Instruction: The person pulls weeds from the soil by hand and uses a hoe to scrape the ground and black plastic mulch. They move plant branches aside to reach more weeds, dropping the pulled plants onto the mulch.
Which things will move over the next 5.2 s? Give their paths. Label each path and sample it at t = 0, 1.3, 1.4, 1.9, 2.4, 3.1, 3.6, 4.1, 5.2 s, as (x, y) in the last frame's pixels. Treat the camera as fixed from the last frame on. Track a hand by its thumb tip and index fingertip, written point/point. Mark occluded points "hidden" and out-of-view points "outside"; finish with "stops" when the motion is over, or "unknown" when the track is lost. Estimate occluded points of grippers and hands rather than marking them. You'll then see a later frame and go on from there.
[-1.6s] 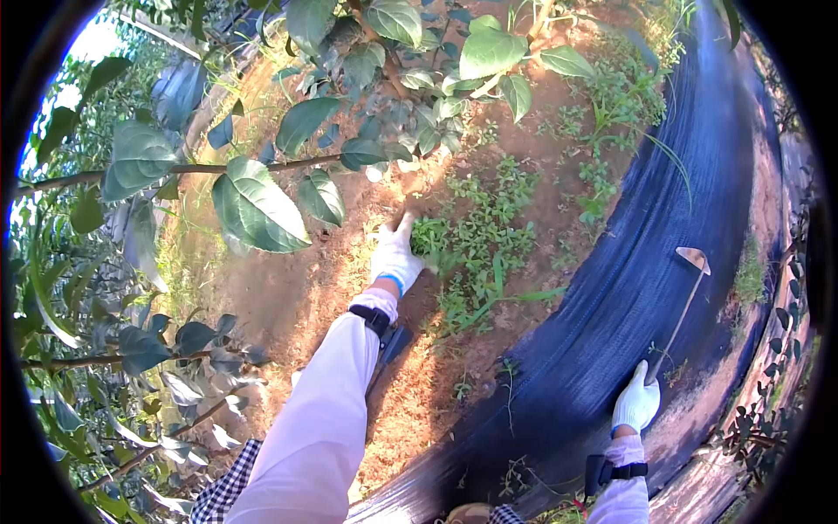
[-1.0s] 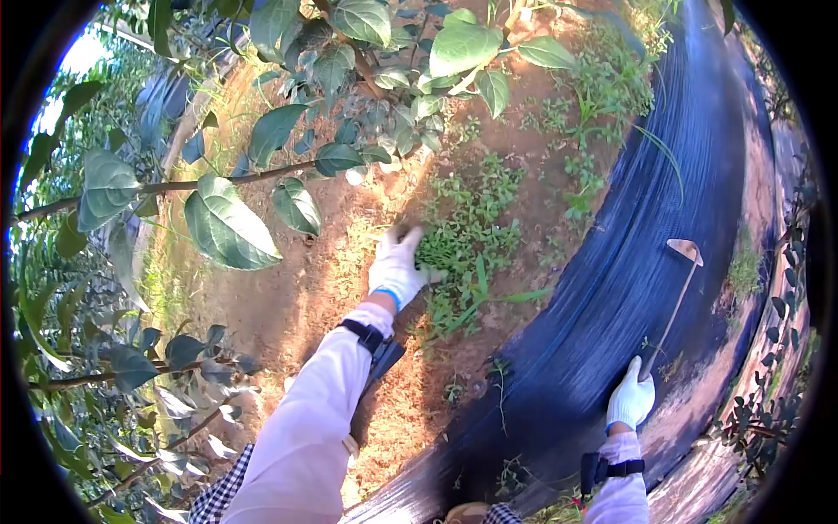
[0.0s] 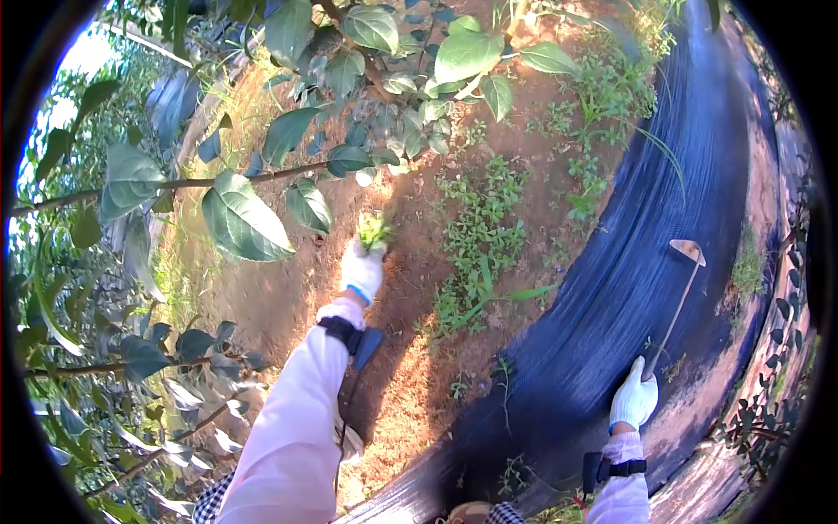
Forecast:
small metal hand hoe: (677, 314) (675, 315) (675, 316) (673, 318) (675, 317) (707, 333) (653, 360) stops
handful of small leafy weeds: (372, 231) (430, 320) (440, 329) (475, 302) (432, 301) hidden hidden hidden hidden
bunch of leafy weeds with grass blades: (486, 280) (486, 280) (486, 280) (486, 280) (486, 280) (486, 280) (486, 280) (486, 280) (517, 292)
left hand: (383, 236)/(388, 231) (427, 329)/(432, 310) (428, 327)/(432, 309) (460, 309)/(468, 288) (438, 315)/(423, 293) (482, 367)/(476, 341) (443, 356)/(443, 343) (413, 338)/(406, 327) (515, 306)/(515, 294)
right hand: (643, 356)/(638, 372) (643, 356)/(637, 373) (643, 355)/(637, 373) (644, 357)/(636, 375) (644, 357)/(637, 373) (668, 374)/(658, 395) (610, 399)/(596, 414) stops

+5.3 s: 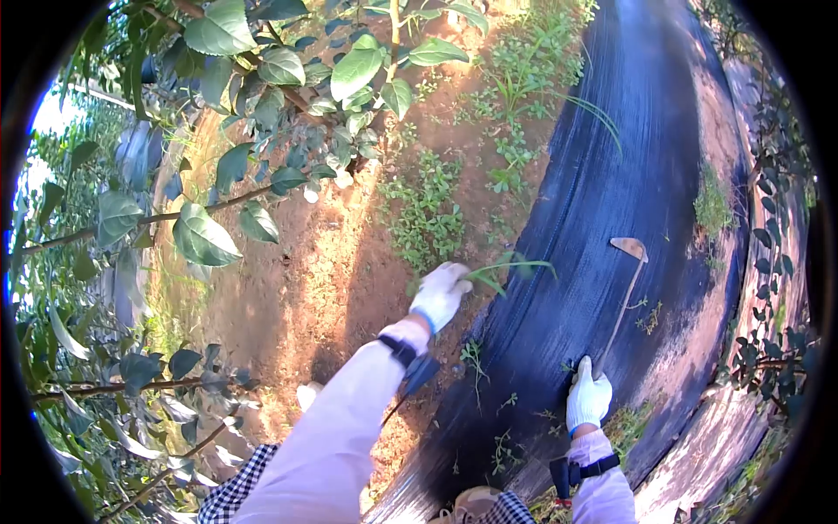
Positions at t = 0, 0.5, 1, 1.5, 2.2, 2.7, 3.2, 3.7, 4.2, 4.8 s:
bunch of leafy weeds with grass blades: (487, 272) (421, 226) (394, 213) (394, 191) (410, 198) (371, 181) (409, 204) (381, 185) (439, 227) (438, 255)
left hand: (467, 286)/(467, 277) (420, 236)/(418, 218) (397, 227)/(390, 205) (390, 204)/(392, 181) (402, 196)/(408, 187) (375, 187)/(373, 174) (413, 214)/(398, 190) (380, 188)/(387, 181) (427, 224)/(433, 212) (425, 265)/(426, 251)

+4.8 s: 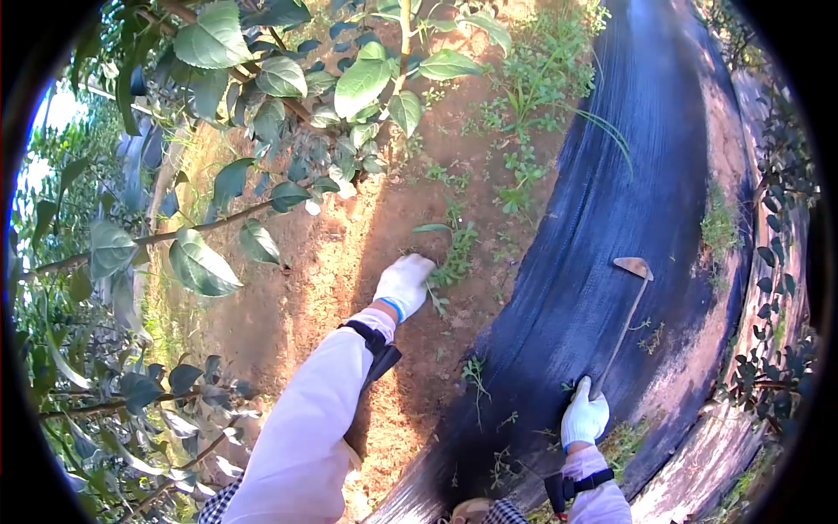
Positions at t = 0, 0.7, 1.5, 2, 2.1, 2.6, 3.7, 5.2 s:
bunch of leafy weeds with grass blades: (441, 269) (461, 251) (681, 334) (687, 362) stops
left hand: (428, 281)/(430, 267) (450, 250)/(453, 237) (606, 339)/(612, 279) (409, 236)/(405, 227) (413, 231)/(408, 213) (451, 208)/(449, 198) (499, 301)/(508, 287) (542, 209)/(535, 198)

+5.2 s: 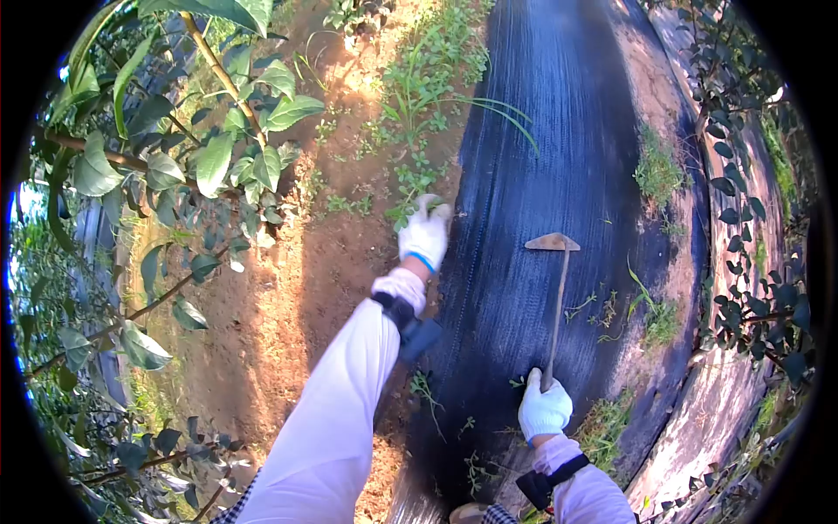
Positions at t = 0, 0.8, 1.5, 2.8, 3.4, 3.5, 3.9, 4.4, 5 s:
small metal hand hoe: (558, 309) (564, 308) (565, 307) (556, 307) (562, 292) (573, 277) (606, 218) (599, 224) (600, 224)
left hand: (445, 212)/(438, 203) (364, 263)/(363, 260) (395, 235)/(387, 230) (478, 255)/(472, 198) (300, 331)/(294, 300) (324, 293)/(314, 271) (331, 192)/(305, 174) (310, 216)/(295, 205) (333, 215)/(322, 208)
right hand: (541, 369)/(539, 385) (540, 370)/(540, 385) (539, 372)/(541, 385) (540, 369)/(539, 386) (551, 361)/(548, 377) (574, 348)/(572, 367) (583, 260)/(580, 289) (565, 268)/(559, 294) (564, 270)/(561, 294)

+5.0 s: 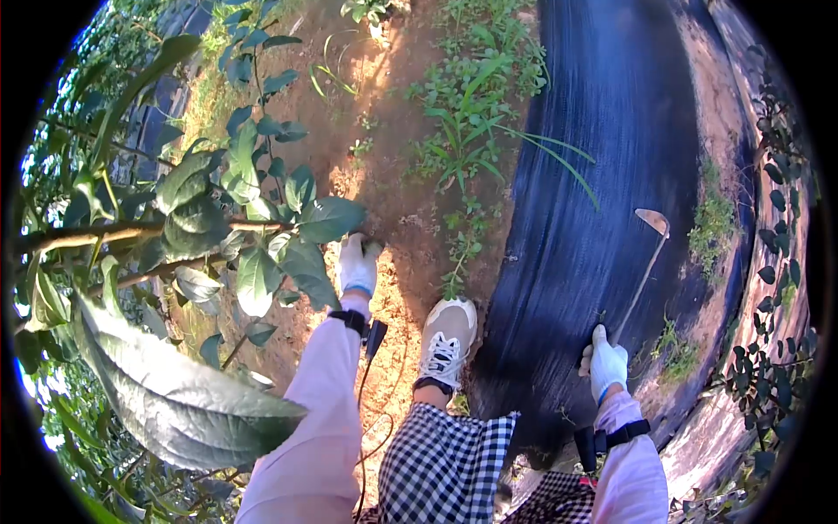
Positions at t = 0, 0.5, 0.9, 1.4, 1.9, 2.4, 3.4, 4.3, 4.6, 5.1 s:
left hand: (375, 247)/(364, 238) (351, 237)/(347, 228) (368, 248)/(361, 245) (365, 203)/(354, 198) (366, 160)/(353, 157) (359, 142)/(354, 137) (353, 190)/(348, 185) (395, 163)/(392, 157) (409, 149)/(409, 138) (408, 151)/(408, 141)

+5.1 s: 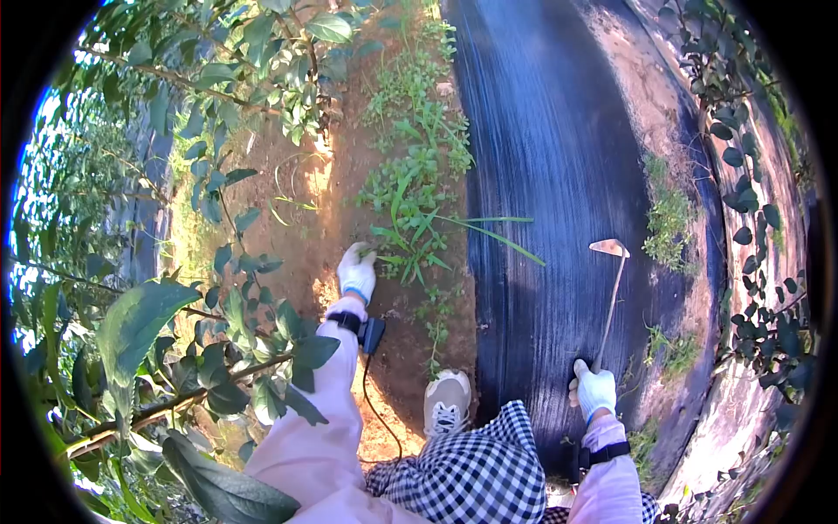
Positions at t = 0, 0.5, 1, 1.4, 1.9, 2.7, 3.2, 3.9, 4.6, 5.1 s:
small metal hand hoe: (611, 305) (612, 305) (613, 304) (612, 303) (612, 304) (655, 374) (639, 364) (738, 357) (609, 214) (669, 262)
long-bladed grass weed bunch: (409, 238) (407, 240) (328, 241) (383, 210) (406, 217) (550, 155) stops
bushy fine-leaved weed clump: (668, 220) (668, 220) (668, 220) (668, 220) (668, 220) (668, 220) (692, 230) (622, 306) stops
left hand: (372, 254)/(370, 244) (397, 266)/(391, 251) (366, 253)/(352, 245) (402, 231)/(399, 222) (419, 247)/(421, 237) (633, 248)/(649, 187) (678, 239)/(678, 231) (655, 218)/(663, 186) (596, 253)/(592, 256) (650, 287)/(645, 277)
right hand: (578, 361)/(577, 378) (578, 362)/(576, 380) (578, 362)/(576, 380) (578, 362)/(576, 382) (578, 363)/(576, 381) (604, 389)/(590, 401) (603, 386)/(583, 406) (721, 417)/(712, 445) (714, 343)/(716, 347) (715, 319)/(724, 318)

